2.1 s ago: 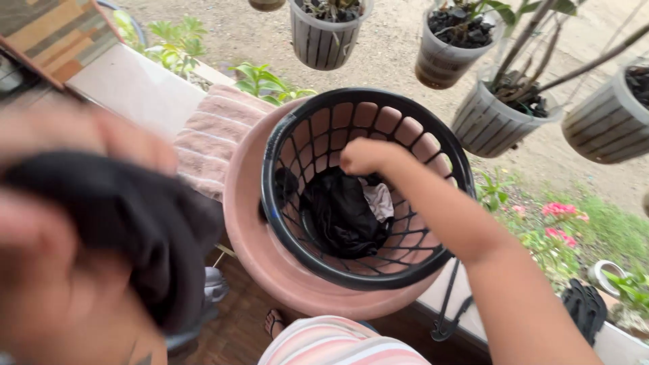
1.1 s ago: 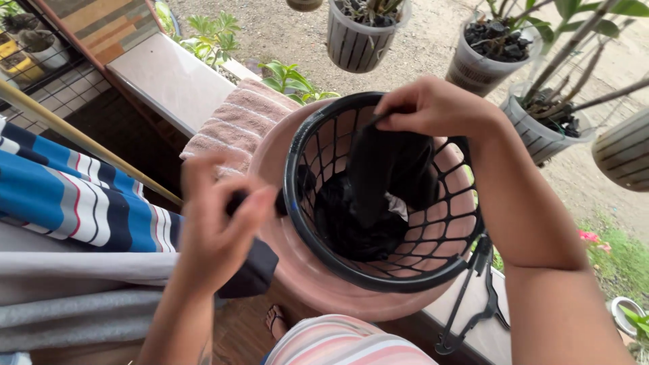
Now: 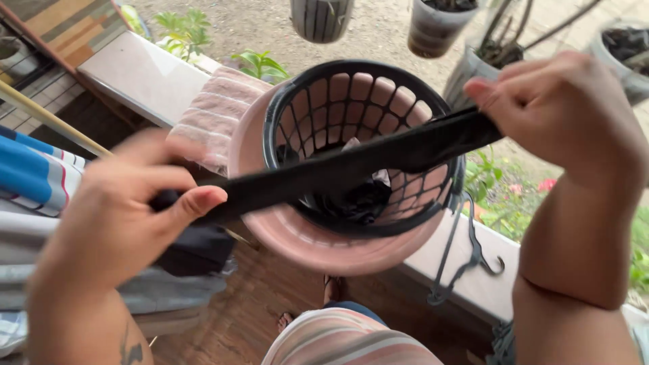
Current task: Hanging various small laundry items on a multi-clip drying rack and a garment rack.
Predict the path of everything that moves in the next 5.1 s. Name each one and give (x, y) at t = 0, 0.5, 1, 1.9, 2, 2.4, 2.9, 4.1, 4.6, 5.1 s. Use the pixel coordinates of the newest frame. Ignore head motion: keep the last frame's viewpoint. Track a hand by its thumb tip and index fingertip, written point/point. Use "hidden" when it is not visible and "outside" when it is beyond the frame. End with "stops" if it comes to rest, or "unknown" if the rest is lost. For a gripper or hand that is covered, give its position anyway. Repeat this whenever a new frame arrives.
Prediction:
dark navy underwear: (195, 249) (232, 275) (244, 336) outside outside outside outside outside outside outside
black shorts: (350, 167) (382, 185) outside (253, 353) (264, 336) outside outside outside outside outside
dark plastic clothes hanger: (467, 248) (467, 248) (467, 248) (522, 214) (573, 226) (528, 323) (334, 292) outside outside outside
left hand: (214, 190)/(188, 193) (215, 213)/(222, 176) unknown
right hand: (470, 97)/(477, 115) (535, 170)/(548, 121) (384, 358)/(360, 352) (489, 239)/(499, 232) (535, 239)/(541, 229) (486, 353)/(443, 342) (389, 310)/(362, 301) outside (315, 304)/(292, 296) outside/(234, 363)

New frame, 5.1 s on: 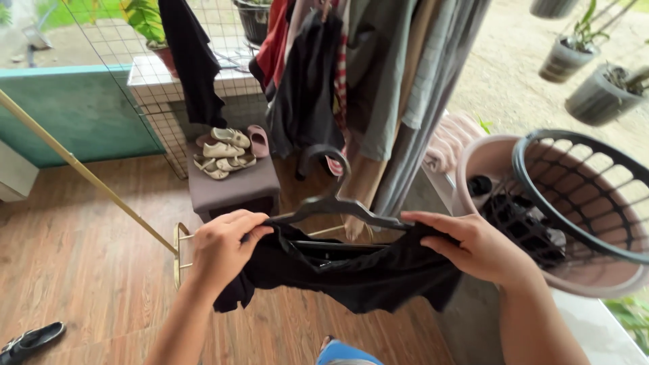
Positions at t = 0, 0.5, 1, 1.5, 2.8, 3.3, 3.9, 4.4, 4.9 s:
dark navy underwear: (233, 294) (213, 242) (135, 213) (120, 202) (165, 130) (145, 78) (151, 86) (157, 83) hidden
black shorts: (350, 272) (264, 105) (284, 43) (293, 35) (236, 62) stops
dark plastic clothes hanger: (333, 208) (279, 7) hidden hidden hidden hidden hidden hidden hidden
left hand: (271, 226)/(264, 217) (216, 188)/(212, 178) (183, 169)/(187, 169) (177, 169)/(181, 169) (183, 71)/(192, 69) (141, 28)/(143, 19) (162, 14)/outside (155, 16)/outside (256, 209)/(247, 196)
right hand: (423, 246)/(406, 216) (334, 59)/(329, 30) outside outside outside unknown

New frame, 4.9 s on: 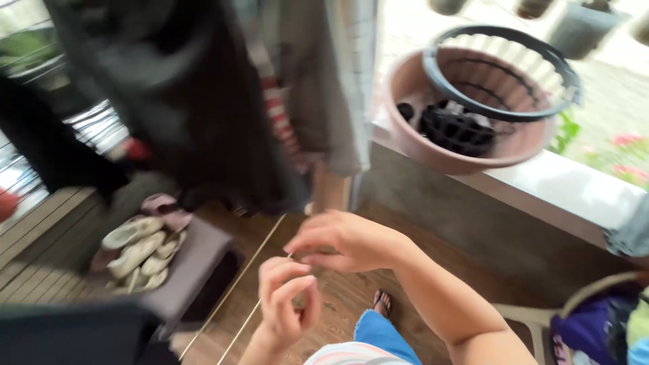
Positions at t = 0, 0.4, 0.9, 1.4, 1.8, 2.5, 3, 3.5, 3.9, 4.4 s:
pale pink underwear: (457, 112) (457, 112) (457, 112) (451, 118) (481, 135) (570, 12) (514, 55) (367, 240) (302, 305) (259, 311)
black underwear: hidden hidden (457, 137) (457, 137) (457, 137) (434, 96) (383, 170) (257, 334) (326, 348) (286, 364)
left hand: (312, 277)/(306, 278) (419, 215)/(421, 204) (440, 147)/(444, 136) (408, 144)/(408, 134) (427, 112)/(429, 102) outside (476, 79)/(444, 64) (272, 293)/(279, 304) (283, 347)/(267, 342) (240, 357)/(245, 349)
right hand: (311, 263)/(289, 249) (459, 220)/(446, 207) (484, 115)/(476, 114) (447, 141)/(442, 143) (463, 130)/(458, 129) outside (510, 36)/(484, 42) (341, 187)/(327, 197) (273, 290)/(256, 294) (221, 287)/(207, 289)

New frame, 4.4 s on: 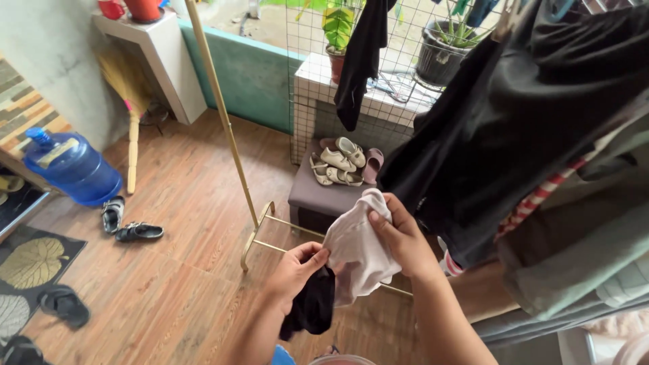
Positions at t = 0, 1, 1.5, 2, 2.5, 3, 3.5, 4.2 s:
pale pink underwear: (360, 248) (316, 182) (340, 160) (379, 132) (383, 144) (386, 143) (387, 142) (365, 145)
black underwear: (311, 302) (288, 199) (353, 190) (407, 171) (409, 182) (413, 177) (408, 170) (393, 164)
blue multi-clip drying hanger: hidden (538, 56) (538, 56) (497, 26) (496, 30) (491, 33) (485, 35) (500, 38)
left hand: (326, 249)/(328, 253) (309, 160)/(300, 146) (363, 102)/(364, 103) (409, 78)/(404, 78) (426, 86)/(422, 86) (431, 74)/(435, 81) (423, 67)/(430, 69) (416, 78)/(431, 83)
right hand: (372, 211)/(365, 204) (355, 165)/(379, 148) (396, 14)/(422, 16) (436, 34)/(469, 10) (450, 50)/(459, 32) (422, 57)/(450, 30) (433, 41)/(447, 25) (457, 49)/(461, 23)

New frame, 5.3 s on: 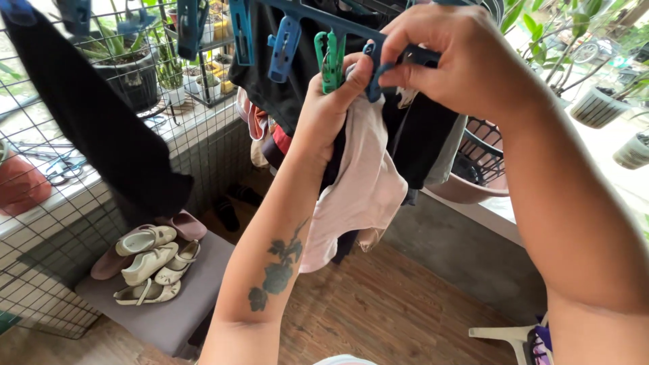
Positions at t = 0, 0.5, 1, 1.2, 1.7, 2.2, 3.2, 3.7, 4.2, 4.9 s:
pale pink underwear: (357, 182) (354, 187) (353, 186) (356, 191) (357, 188) (359, 174) (349, 161) stops
black underwear: (333, 167) (328, 165) (326, 166) (323, 181) (324, 182) (305, 167) (262, 173) (301, 209) (284, 208) (297, 166)
blue multi-clip drying hanger: (299, 15) (299, 11) (307, 4) (308, 3) outside outside outside stops
left hand: (364, 64)/(376, 66) (368, 72)/(376, 73) (375, 79)/(384, 73) (368, 101)/(363, 87) (361, 113)/(354, 99) (323, 102)/(326, 88) (192, 128)/(209, 122) (314, 201)/(317, 175) (280, 129)/(305, 135) (237, 115)/(225, 120)
right hand: (385, 77)/(394, 55) (401, 93)/(395, 75) (389, 97)/(389, 54) (385, 92)/(375, 24) (388, 71)/(387, 35) (382, 58)/(384, 5) (328, 83)/(313, 83) (303, 115)/(288, 110) (358, 124)/(325, 116) (343, 109)/(339, 86)

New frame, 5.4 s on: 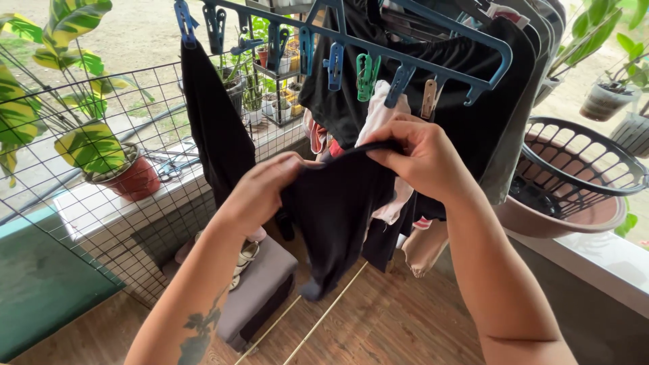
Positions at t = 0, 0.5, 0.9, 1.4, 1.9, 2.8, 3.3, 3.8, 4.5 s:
black underwear: (335, 208) (345, 91) (353, 68) (311, 175) (323, 185) (318, 180) (315, 200) (321, 194) (324, 193)
blue multi-clip drying hanger: (343, 39) (338, 32) (340, 31) (337, 43) (330, 43) (328, 47) (326, 46) (320, 45) (325, 45)
left hand: (302, 163)/(316, 165) (362, 82)/(350, 67) (376, 71)/(365, 54) (354, 84)/(356, 69) (361, 93)/(344, 69) (348, 96)/(341, 76) (348, 93)/(343, 76) (342, 94)/(341, 75) (364, 104)/(347, 88)
right hand: (370, 156)/(364, 146) (384, 48)/(373, 16) (379, 65)/(363, 41) (373, 66)/(372, 44) (366, 79)/(364, 59) (369, 79)/(367, 75) (360, 80)/(357, 55) (359, 77)/(358, 51) (364, 73)/(355, 49)

